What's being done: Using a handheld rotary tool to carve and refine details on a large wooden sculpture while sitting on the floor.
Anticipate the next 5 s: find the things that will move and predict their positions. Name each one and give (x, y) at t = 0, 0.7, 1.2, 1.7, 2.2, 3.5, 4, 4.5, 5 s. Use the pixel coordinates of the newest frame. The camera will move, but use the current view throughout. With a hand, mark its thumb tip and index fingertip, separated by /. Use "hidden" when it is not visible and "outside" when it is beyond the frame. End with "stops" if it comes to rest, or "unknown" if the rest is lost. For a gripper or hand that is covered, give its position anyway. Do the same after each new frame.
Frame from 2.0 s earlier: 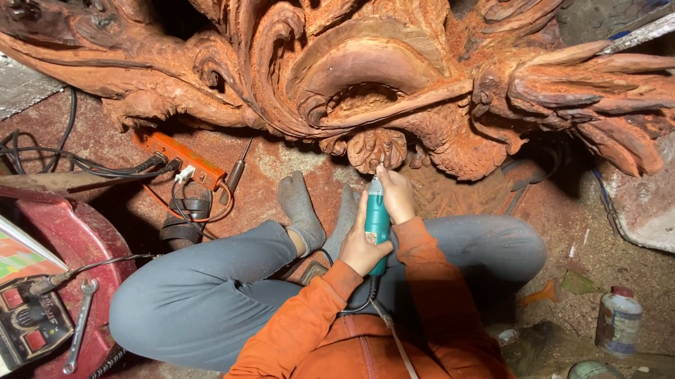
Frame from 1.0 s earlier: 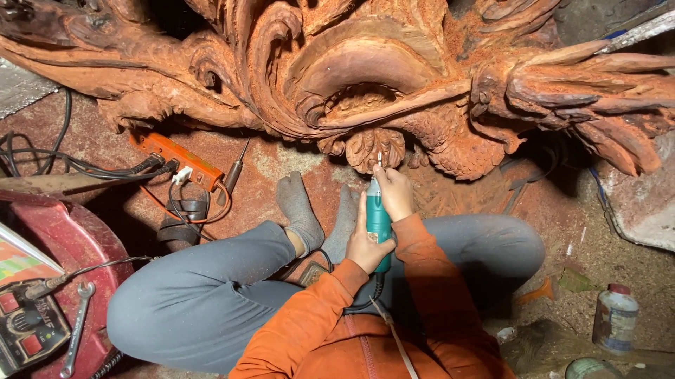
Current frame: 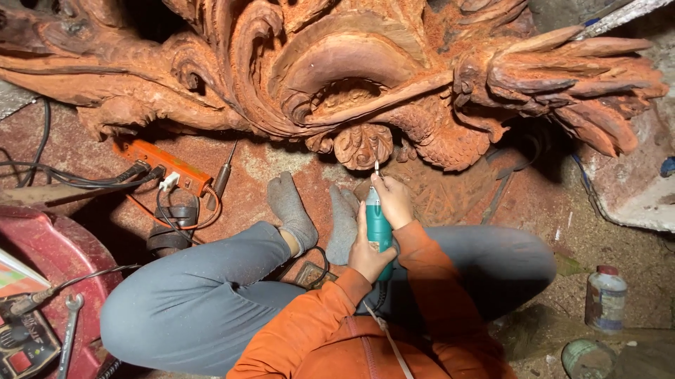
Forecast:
teal rotary tool: (378, 228) (378, 214) (378, 215) (372, 216) (371, 217) (401, 215) stops
left hand: (397, 245)/(362, 201) (396, 236)/(365, 184) (395, 237)/(365, 186) (389, 237)/(360, 187) (388, 237)/(357, 189) (423, 222)/(372, 193) (424, 225)/(373, 199) (426, 222)/(373, 198) (420, 224)/(373, 203)
right hand: (372, 175)/(376, 195) (375, 161)/(377, 178) (375, 163)/(375, 177) (373, 164)/(374, 177) (369, 164)/(371, 178) (370, 163)/(392, 177) (373, 162)/(393, 176) (374, 162)/(393, 177) (371, 166)/(390, 181)

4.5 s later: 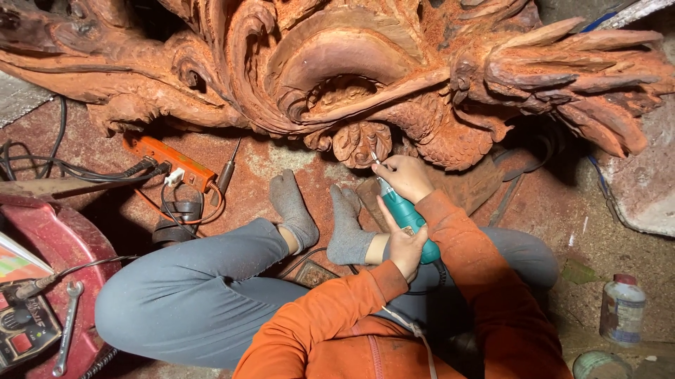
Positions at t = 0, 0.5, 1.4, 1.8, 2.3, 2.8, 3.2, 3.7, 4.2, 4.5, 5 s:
teal rotary tool: (407, 218) (405, 219) (415, 220) (416, 226) (398, 255) (382, 242) (374, 233) (396, 221) (401, 206) (407, 202) (433, 197)
left hand: (428, 225)/(374, 200) (423, 227)/(375, 205) (437, 229)/(386, 200) (440, 233)/(390, 205) (422, 259)/(366, 220) (407, 258)/(365, 211) (394, 257)/(359, 207) (419, 237)/(375, 200) (418, 221)/(375, 185) (421, 220)/(379, 186) (463, 212)/(412, 173)
right hand: (374, 164)/(395, 179) (373, 168)/(392, 183) (387, 166)/(397, 181) (393, 173)/(401, 188) (379, 199)/(389, 210) (374, 188)/(381, 200) (370, 179)/(372, 179) (389, 169)/(394, 186) (400, 153)/(401, 170) (409, 153)/(406, 166) (412, 143)/(411, 150)

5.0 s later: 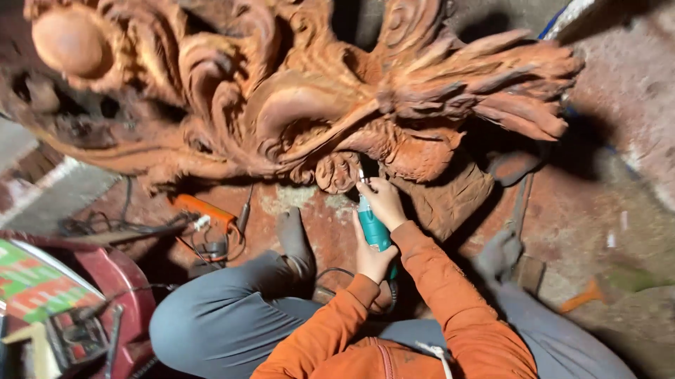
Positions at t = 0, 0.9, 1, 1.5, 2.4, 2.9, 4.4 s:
teal rotary tool: (374, 232) (375, 241) (375, 241) (374, 240) (374, 239) (379, 238) (387, 238)
left hand: (394, 246)/(351, 210) (388, 254)/(357, 214) (387, 256)/(358, 216) (381, 254)/(355, 214) (382, 253)/(355, 214) (387, 249)/(359, 212) (404, 252)/(372, 218)
right hand: (355, 185)/(363, 191) (367, 193)/(376, 207) (368, 195)/(377, 208) (371, 193)/(379, 206) (366, 192)/(380, 207) (371, 193)/(388, 207) (373, 193)/(389, 207)

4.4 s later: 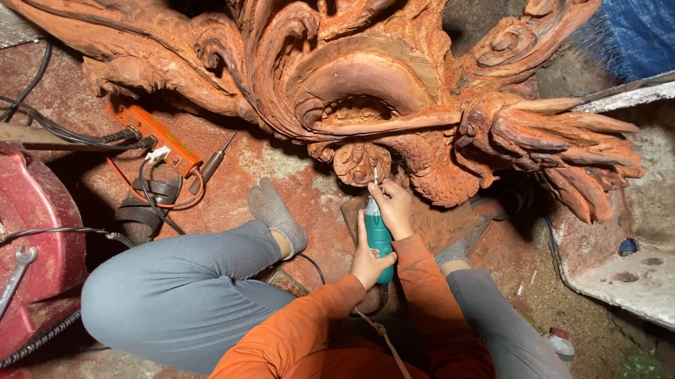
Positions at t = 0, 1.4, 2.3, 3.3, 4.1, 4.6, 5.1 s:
teal rotary tool: (378, 236) (380, 230) (376, 229) (364, 230) (342, 221) (315, 199) (318, 182)
left hand: (397, 253)/(361, 210) (400, 245)/(364, 199) (392, 249)/(358, 201) (386, 250)/(351, 199) (342, 258)/(338, 197) (303, 234)/(318, 176) (301, 212)/(323, 160)
right hand: (369, 185)/(381, 203) (372, 177)/(383, 196) (368, 177)/(375, 196) (359, 177)/(360, 190) (360, 178)/(355, 187) (347, 166)/(335, 171) (353, 153)/(342, 159)

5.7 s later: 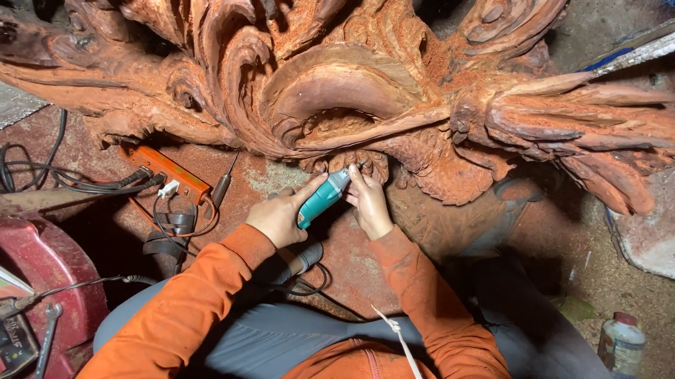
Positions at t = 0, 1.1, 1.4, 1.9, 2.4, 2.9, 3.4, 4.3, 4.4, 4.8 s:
teal rotary tool: (321, 199) (324, 176) (325, 175) (327, 158) (329, 143) (343, 176) (375, 238) (368, 239) stops
left hand: (301, 234)/(320, 176) (295, 201)/(331, 148) (300, 194)/(336, 147) (311, 165)/(355, 136) (338, 154)/(353, 134) (322, 187)/(358, 152) (399, 261)/(359, 206) (389, 263)/(351, 209) (384, 262)/(351, 205) (383, 264)/(353, 205)
right hand: (351, 164)/(342, 173) (355, 157)/(341, 160) (358, 160)/(345, 160) (363, 155)/(349, 151) (373, 143)/(351, 136) (375, 164)/(358, 160) (363, 182)/(378, 202) (362, 183)/(372, 202) (365, 180)/(371, 196) (371, 178)/(372, 193)

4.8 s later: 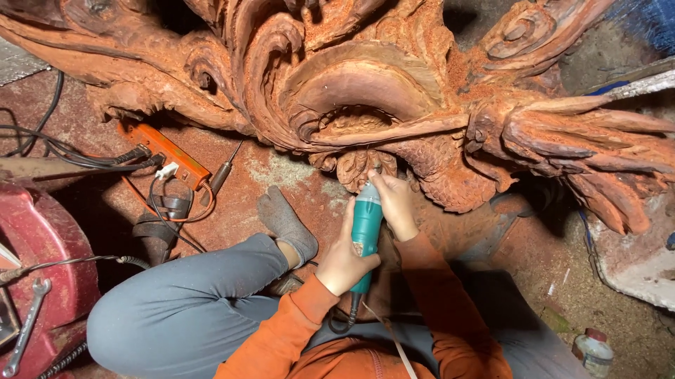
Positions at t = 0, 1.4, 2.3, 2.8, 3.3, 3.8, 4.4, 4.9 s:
teal rotary tool: (366, 231) (422, 218) (400, 236) (392, 234) (391, 232) (388, 228) (400, 227) (403, 218)
left hand: (381, 258)/(353, 198) (458, 242)/(389, 202) (434, 267)/(378, 220) (417, 256)/(370, 205) (417, 257)/(371, 205) (410, 253)/(369, 203) (423, 249)/(373, 198) (427, 235)/(372, 191)
right hand: (371, 174)/(369, 189) (391, 172)/(389, 183) (384, 188)/(388, 198) (379, 183)/(396, 204) (377, 182)/(398, 203) (376, 177)/(397, 199) (383, 176)/(388, 194) (387, 166)/(388, 186)

